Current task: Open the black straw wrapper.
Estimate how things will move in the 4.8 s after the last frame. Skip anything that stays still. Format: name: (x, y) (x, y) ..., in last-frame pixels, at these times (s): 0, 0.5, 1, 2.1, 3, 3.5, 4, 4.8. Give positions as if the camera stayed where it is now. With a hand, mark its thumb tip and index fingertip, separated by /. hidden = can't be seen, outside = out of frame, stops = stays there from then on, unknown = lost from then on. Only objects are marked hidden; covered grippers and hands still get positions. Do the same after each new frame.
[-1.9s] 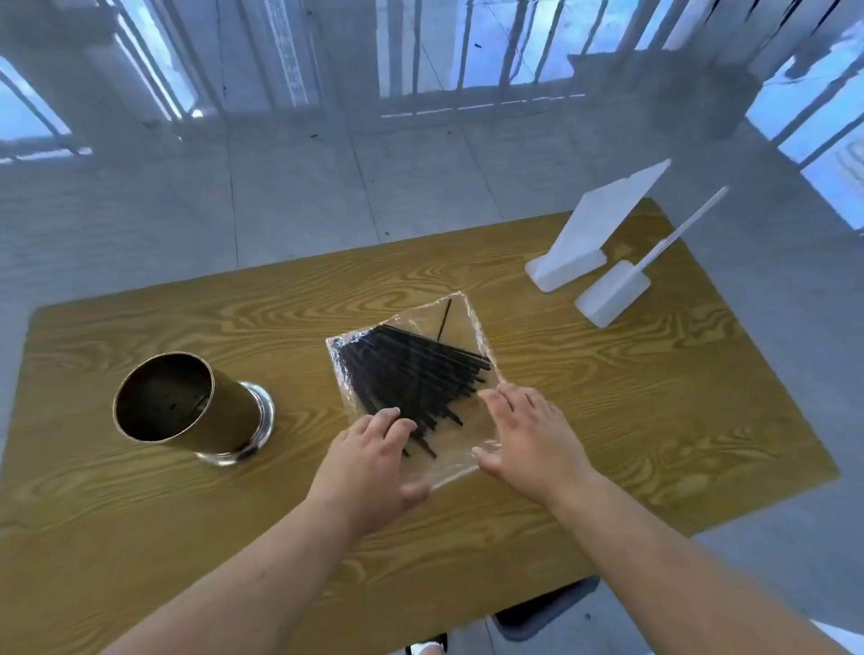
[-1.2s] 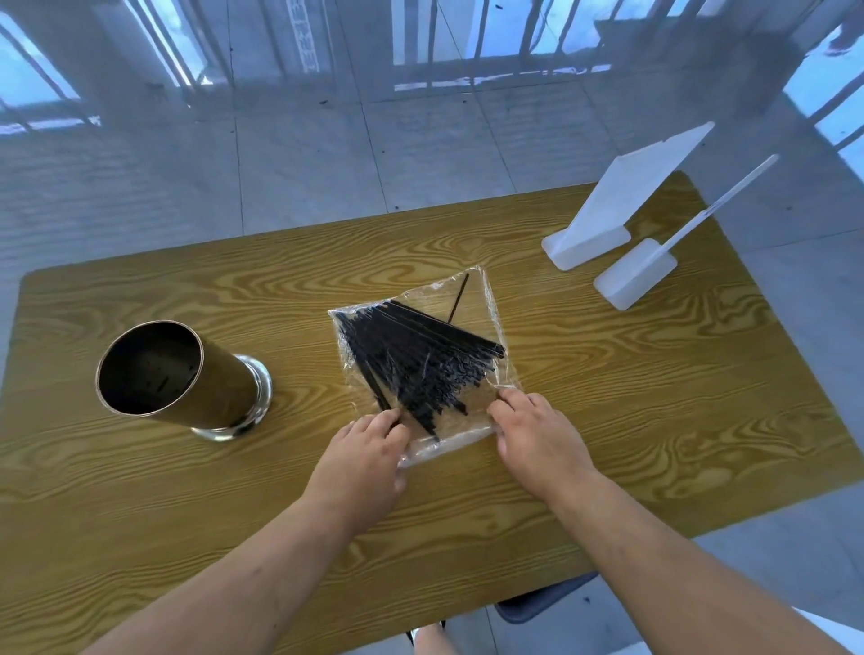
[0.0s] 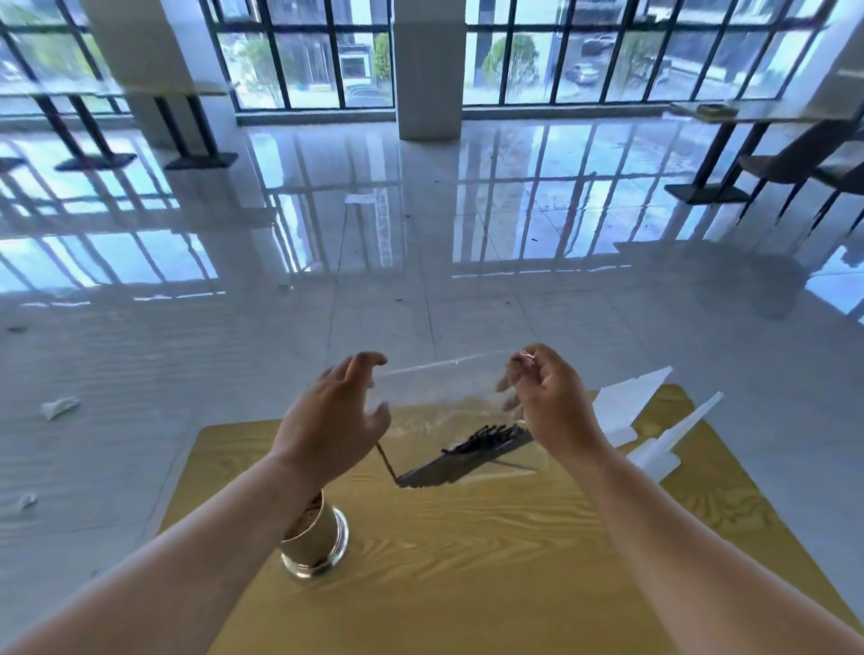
clear plastic bag: (456, 416) (402, 388) (389, 414) (271, 360) (203, 402) (238, 339) (275, 337) (238, 264)
large bundle of black straws: (466, 456) (419, 439) (418, 468) (325, 415) (210, 483) (249, 408) (267, 416) (246, 364)
left hand: (387, 404)/(380, 359) (361, 378)/(367, 313) (323, 336)/(334, 340) (231, 323)/(207, 270) (185, 320)/(187, 316) (202, 271)/(166, 269) (240, 219)/(217, 214) (201, 132)/(170, 136)
right hand: (514, 359)/(511, 373) (438, 297)/(435, 315) (427, 303)/(433, 341) (322, 306)/(307, 321) (290, 317)/(283, 337) (308, 265)/(299, 281) (363, 247)/(360, 261) (359, 413)/(394, 389)

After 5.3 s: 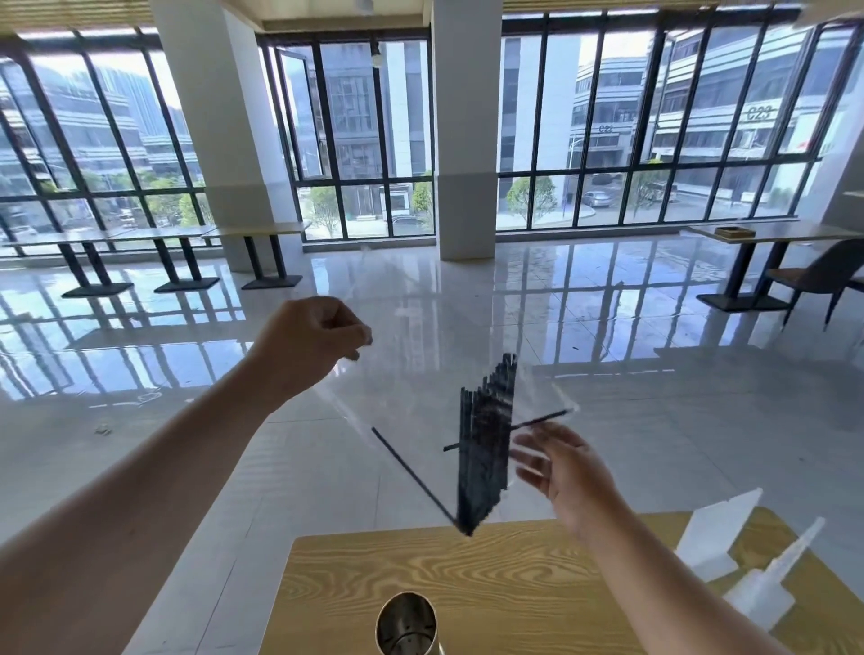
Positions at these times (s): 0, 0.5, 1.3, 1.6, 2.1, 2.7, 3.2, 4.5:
clear plastic bag: (443, 392) (451, 405) (456, 402) (458, 398) (435, 401) (454, 411) (463, 409) (481, 455)
large bundle of black straws: (485, 446) (497, 464) (510, 461) (511, 451) (480, 456) (504, 451) (510, 447) (534, 507)
left hand: (362, 332)/(357, 340) (369, 367)/(373, 368) (375, 356)/(377, 362) (362, 344)/(375, 353) (458, 387)/(484, 372) (468, 413)/(495, 408) (441, 416)/(448, 425) (389, 436)/(392, 434)
right hand: (536, 436)/(526, 435) (564, 363)/(555, 372) (581, 356)/(570, 358) (583, 342)/(570, 347) (536, 332)/(528, 342) (554, 332)/(544, 339) (565, 330)/(552, 335) (595, 400)/(585, 402)

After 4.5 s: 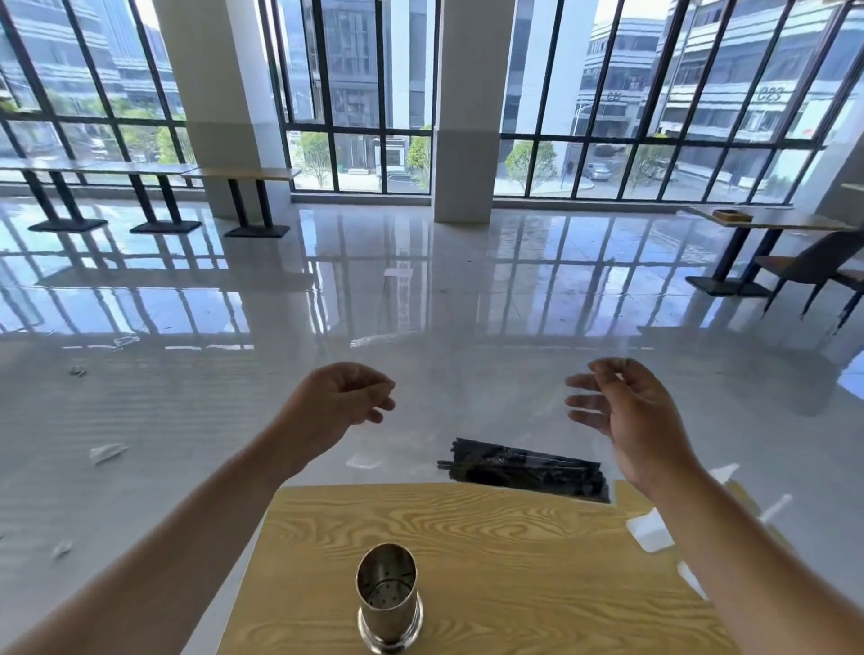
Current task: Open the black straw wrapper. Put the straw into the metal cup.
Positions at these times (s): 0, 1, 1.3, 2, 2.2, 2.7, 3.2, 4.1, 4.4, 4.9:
clear plastic bag: (479, 416) (489, 510) (479, 518) (412, 484) (406, 477) (449, 471) (516, 472) (558, 441) (553, 440) (520, 388)
large bundle of black straws: (527, 470) (547, 568) (542, 573) (447, 552) (387, 571) stops
left hand: (384, 391)/(387, 389) (387, 505)/(387, 514) (374, 525)/(378, 534) (334, 556)/(340, 563) (331, 558)/(336, 563) (349, 536)/(352, 541) (400, 500)/(403, 503) (445, 450)/(425, 432) (433, 424)/(430, 416) (423, 331)/(434, 327)
right hand: (600, 367)/(591, 369) (586, 461)/(577, 465) (564, 461)/(554, 465) (444, 410)/(438, 419) (426, 399)/(422, 409) (484, 387)/(481, 396) (599, 381)/(588, 386) (696, 402)/(688, 400) (673, 413)/(672, 411) (648, 463)/(662, 448)

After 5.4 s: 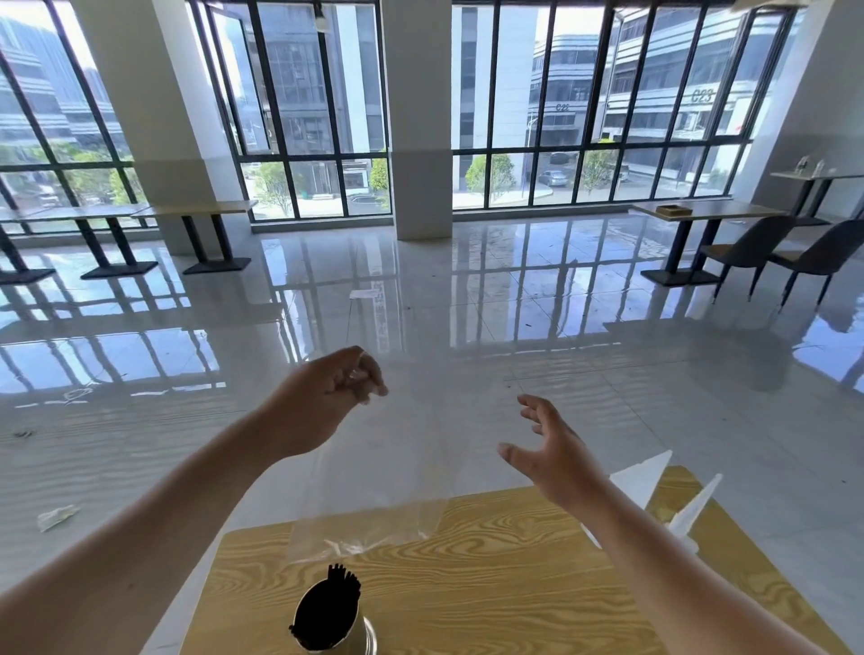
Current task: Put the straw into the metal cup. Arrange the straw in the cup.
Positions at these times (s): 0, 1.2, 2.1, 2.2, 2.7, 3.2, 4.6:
clear plastic bag: (375, 459) (465, 520) (494, 578) (495, 596) (489, 628) (482, 654) (477, 644)
left hand: (354, 392)/(376, 388) (361, 437)/(381, 425) (423, 529)/(434, 497) (425, 544)/(431, 513) (463, 608)/(436, 560) outside/(454, 607) (359, 573)/(348, 528)
right hand: (498, 444)/(518, 394) (543, 434)/(524, 430) (564, 562)/(564, 548) (569, 582)/(566, 563) (526, 601)/(539, 555) outside/(503, 608) (375, 608)/(383, 576)

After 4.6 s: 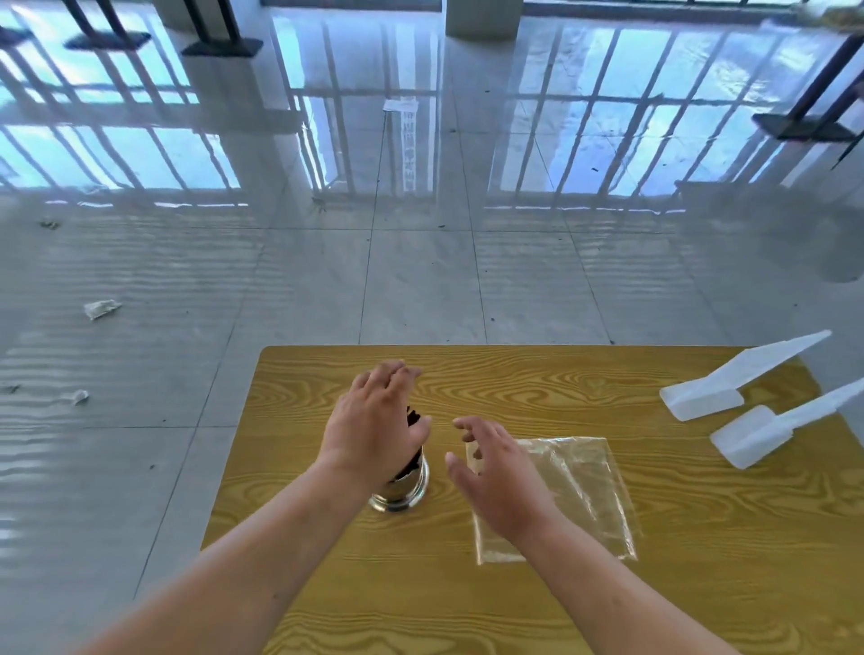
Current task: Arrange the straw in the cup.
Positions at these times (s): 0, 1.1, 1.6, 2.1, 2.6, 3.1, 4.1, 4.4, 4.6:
pair of black straws: hidden hidden (376, 391) (401, 372) (400, 413) hidden hidden hidden hidden
small bunch of black straws: hidden hidden hidden hidden hidden (364, 455) (411, 401) hidden hidden
left hand: (431, 416)/(416, 365) (387, 402)/(379, 405) (379, 365)/(363, 368) (338, 369)/(341, 373) (365, 498)/(370, 455) (372, 453)/(377, 449) (355, 451)/(354, 442) (403, 499)/(399, 453) (399, 472)/(402, 457)
right hand: (447, 453)/(454, 420) (412, 415)/(407, 411) (409, 402)/(405, 405) (414, 348)/(399, 383) (374, 413)/(380, 429) (411, 421)/(410, 423) (416, 368)/(405, 405) (383, 413)/(394, 408) (417, 416)/(420, 425)

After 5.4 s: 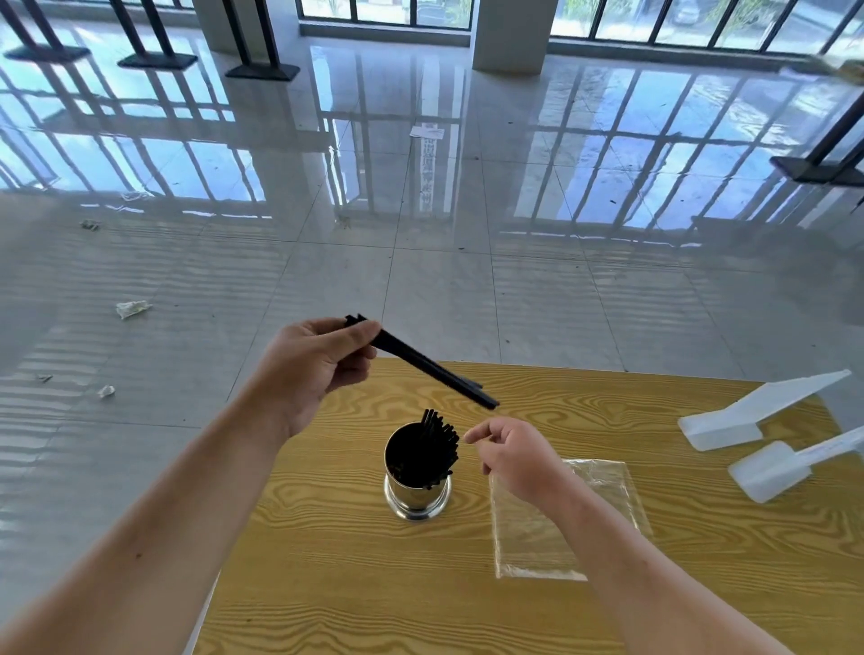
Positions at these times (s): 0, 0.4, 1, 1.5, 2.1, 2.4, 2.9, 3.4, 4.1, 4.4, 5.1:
small bunch of black straws: (421, 362) (462, 394) hidden hidden hidden hidden hidden hidden hidden hidden hidden
handful of black straws: hidden hidden hidden hidden (416, 408) (408, 399) (408, 395) (394, 371) (406, 359) (454, 383) (475, 396)
left hand: (376, 328)/(377, 336) (401, 404)/(402, 416) (406, 428)/(399, 405) (443, 433)/(437, 431) (428, 412)/(426, 411) (422, 383)/(417, 380) (415, 377)/(412, 372) (381, 340)/(377, 333) (362, 325)/(364, 320) (385, 377)/(390, 378) (405, 407)/(411, 418)
right hand: (478, 446)/(464, 443) (470, 363)/(448, 385) (440, 425)/(449, 408) (477, 444)/(476, 447) (463, 431)/(460, 438) (462, 428)/(458, 440) (452, 422)/(448, 443) (477, 397)/(468, 420) (455, 455)/(439, 418) (457, 372)/(428, 376) (482, 372)/(459, 392)

